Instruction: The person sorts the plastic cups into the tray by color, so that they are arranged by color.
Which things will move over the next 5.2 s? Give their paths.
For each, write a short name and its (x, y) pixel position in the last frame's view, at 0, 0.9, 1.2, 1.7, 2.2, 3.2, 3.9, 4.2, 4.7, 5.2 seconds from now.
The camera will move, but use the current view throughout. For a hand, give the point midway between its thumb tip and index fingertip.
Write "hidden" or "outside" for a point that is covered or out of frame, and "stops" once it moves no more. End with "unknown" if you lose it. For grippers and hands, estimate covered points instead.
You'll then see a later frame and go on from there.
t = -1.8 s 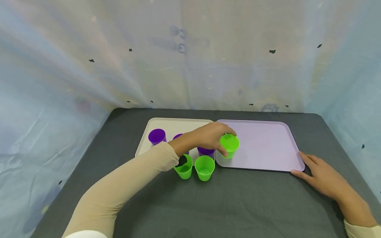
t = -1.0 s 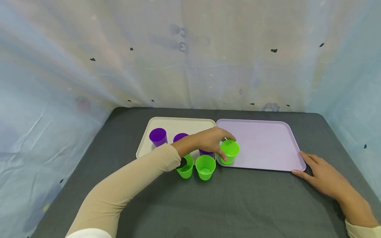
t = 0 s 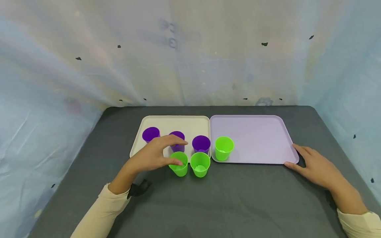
green plastic cup: (179, 164) (178, 164) (178, 164) (178, 165) (176, 166) (167, 154) (185, 147) (197, 146) (228, 149) (244, 151)
left hand: (183, 156) (177, 164) (178, 164) (177, 166) (175, 166) (166, 155) (184, 148) (197, 148) (229, 151) (245, 153)

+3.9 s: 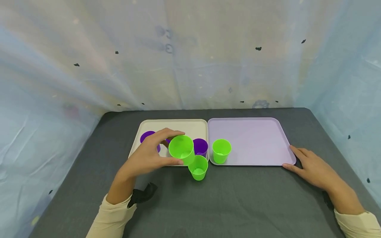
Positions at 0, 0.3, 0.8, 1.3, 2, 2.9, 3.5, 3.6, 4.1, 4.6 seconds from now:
green plastic cup: (182, 149) (194, 149) (224, 150) (241, 153) (248, 149) (244, 151) stops
left hand: (182, 150) (195, 150) (226, 153) (242, 155) (249, 150) (244, 149) (235, 150) (229, 151) (207, 164) (200, 172)

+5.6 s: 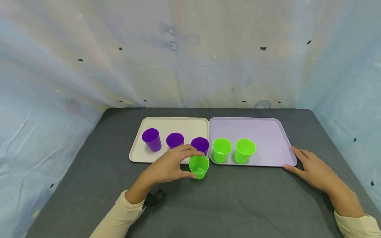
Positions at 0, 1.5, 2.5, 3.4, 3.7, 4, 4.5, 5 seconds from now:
green plastic cup: (199, 167) (196, 165) (215, 157) (238, 143) (243, 144) (246, 142) (250, 142) (263, 141)
left hand: (197, 168) (195, 166) (215, 157) (237, 143) (242, 143) (246, 142) (251, 142) (264, 142)

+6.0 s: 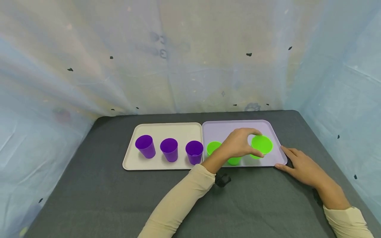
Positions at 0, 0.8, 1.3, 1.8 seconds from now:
left hand: (262, 146) (262, 151) (262, 150) (253, 144)

